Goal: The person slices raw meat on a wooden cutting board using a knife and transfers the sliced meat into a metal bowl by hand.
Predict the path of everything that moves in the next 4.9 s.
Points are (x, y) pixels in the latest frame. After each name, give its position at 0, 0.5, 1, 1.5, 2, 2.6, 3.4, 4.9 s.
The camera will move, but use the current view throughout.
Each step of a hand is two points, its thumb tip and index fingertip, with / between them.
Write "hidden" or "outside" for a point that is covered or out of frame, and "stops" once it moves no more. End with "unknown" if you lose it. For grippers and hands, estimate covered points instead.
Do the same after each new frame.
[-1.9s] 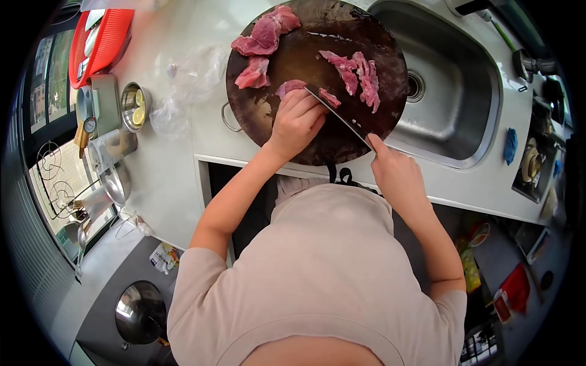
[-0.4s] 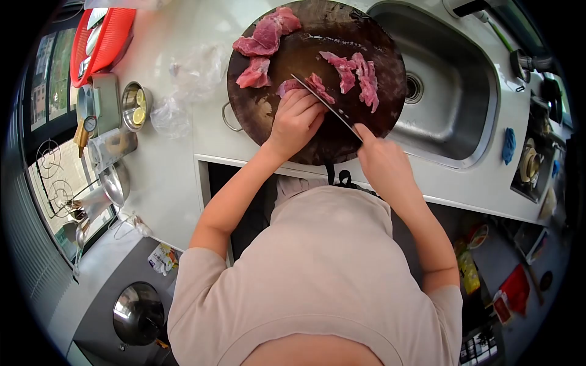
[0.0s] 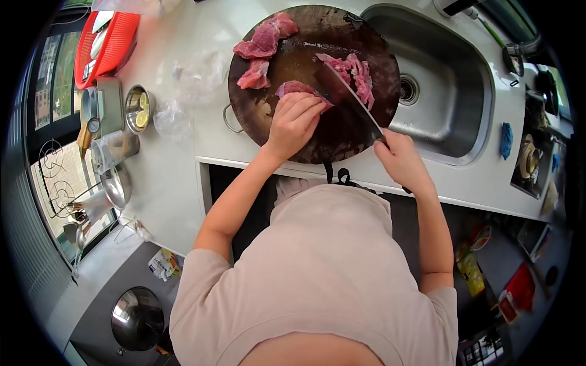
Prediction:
kitchen knife: (357, 105) (329, 112) (332, 117) (361, 108) (327, 110) (324, 111) (334, 119) (298, 72)
left hand: (317, 113)/(323, 106) (317, 113)/(320, 107) (318, 113)/(321, 105) (316, 113)/(323, 107) (314, 114)/(319, 106) (316, 115)/(318, 107) (314, 114)/(318, 108) (299, 98)/(302, 89)
right hand: (377, 145)/(372, 133) (360, 152)/(357, 133) (362, 153)/(362, 138) (382, 144)/(377, 134) (357, 150)/(352, 132) (348, 144)/(346, 127) (360, 161)/(358, 141) (311, 114)/(317, 109)

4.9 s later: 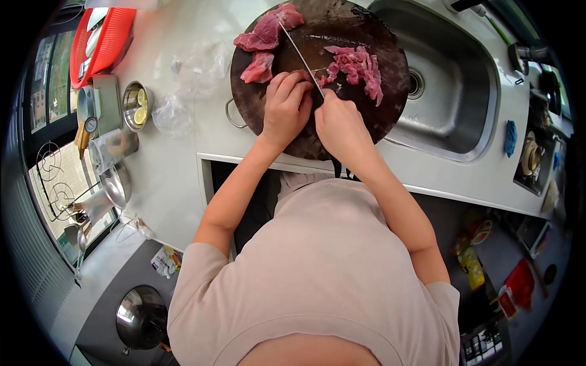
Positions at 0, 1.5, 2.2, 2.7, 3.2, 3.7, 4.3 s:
kitchen knife: (305, 66) (339, 120) (326, 106) (321, 92) (334, 111) (315, 98) (348, 89)
left hand: (306, 92)/(309, 84) (302, 105)/(309, 96) (303, 104)/(311, 92) (303, 105)/(313, 97) (301, 104)/(308, 93) stops
right hand: (319, 109)/(325, 104) (377, 159)/(372, 136) (372, 134)/(370, 120) (364, 119)/(361, 109) (377, 147)/(372, 126) (358, 125)/(355, 113) (375, 128)/(370, 116)

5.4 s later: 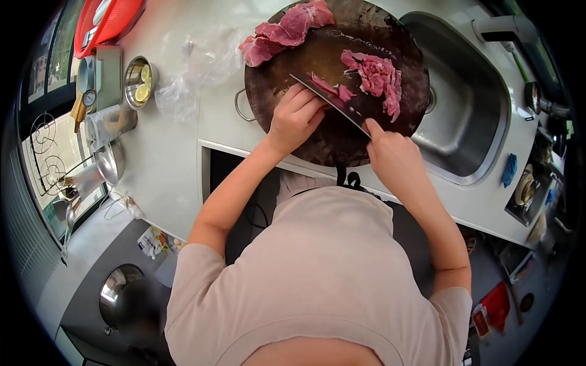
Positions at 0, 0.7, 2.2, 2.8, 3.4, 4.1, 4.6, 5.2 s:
kitchen knife: (336, 107) (351, 123) (354, 116) (389, 102) (313, 96) (330, 99) (343, 128) (331, 110)
right hand: (370, 143)/(374, 133) (386, 164)/(383, 142) (380, 163)/(378, 146) (405, 147)/(402, 136) (351, 136)/(351, 125) (363, 136)/(360, 124) (374, 169)/(373, 156) (360, 151)/(360, 140)

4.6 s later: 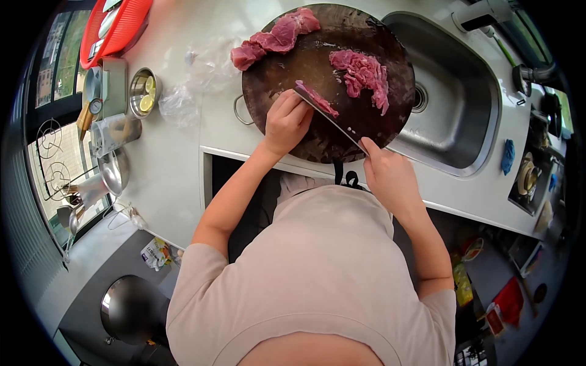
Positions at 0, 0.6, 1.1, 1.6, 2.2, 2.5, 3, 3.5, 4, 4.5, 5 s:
kitchen knife: (335, 123) (323, 108) (325, 98) (345, 105) (341, 113) (326, 83) (310, 102) (314, 103) (375, 100) (326, 117) (332, 98)
right hand: (369, 159)/(366, 147) (353, 144)/(353, 134) (356, 135)/(358, 131) (372, 146)/(370, 134) (368, 150)/(367, 135) (352, 126)/(350, 112) (345, 139)/(345, 128) (345, 140)/(347, 133) (391, 143)/(388, 138) (360, 152)/(359, 142) (362, 132)/(361, 130)

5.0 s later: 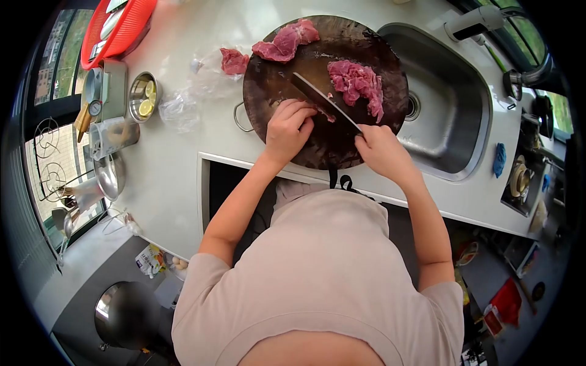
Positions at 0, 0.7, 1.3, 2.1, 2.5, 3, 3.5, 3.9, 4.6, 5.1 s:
kitchen knife: (330, 106) (325, 120) (365, 109) (360, 108) (355, 109) (357, 109) (339, 129) (331, 119) (346, 123) (305, 92)
purplish-pink piece of raw meat: (320, 110) (318, 106) (333, 102) hidden hidden hidden hidden hidden hidden hidden
small red chunk of raw meat: (233, 61) (233, 61) (233, 61) (235, 62) (232, 61) (302, 111) (325, 114) (328, 103) (329, 113) (322, 105)
left hand: (308, 117)/(313, 111) (312, 119)/(312, 113) (332, 113)/(330, 107) (250, 56)/(240, 41) (240, 63)/(231, 61) (301, 96)/(306, 94) (323, 126)/(328, 113) (327, 117)/(330, 102) stops
right hand: (358, 138)/(357, 137) (351, 157)/(354, 152) (379, 152)/(377, 146) (379, 147)/(377, 139) (374, 146)/(372, 139) (374, 148)/(372, 140) (368, 164)/(369, 145) (363, 161)/(367, 137) (372, 160)/(372, 143) (343, 129)/(346, 120)

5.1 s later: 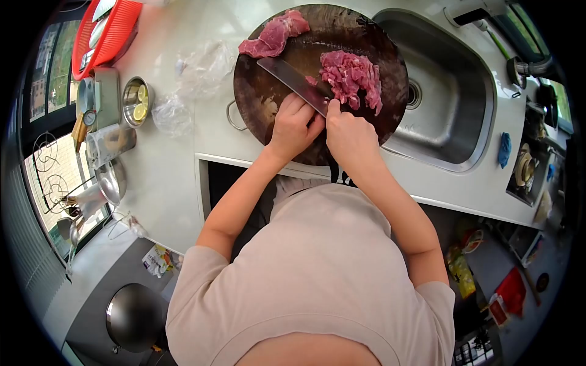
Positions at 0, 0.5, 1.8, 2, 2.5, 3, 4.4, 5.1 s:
kitchen knife: (298, 87) (340, 123) (306, 97) (303, 94) (335, 123) (306, 98) (299, 95) (339, 107)
left hand: (322, 114)/(323, 99) (317, 118)/(320, 103) (316, 117)/(318, 106) (317, 118)/(319, 106) (314, 119)/(315, 109) (313, 117)/(315, 107) stops
right hand: (340, 124)/(342, 114) (374, 160)/(373, 145) (346, 133)/(348, 124) (343, 130)/(345, 122) (369, 156)/(366, 141) (347, 134)/(345, 121) (341, 127)/(342, 118) (372, 142)/(371, 136)

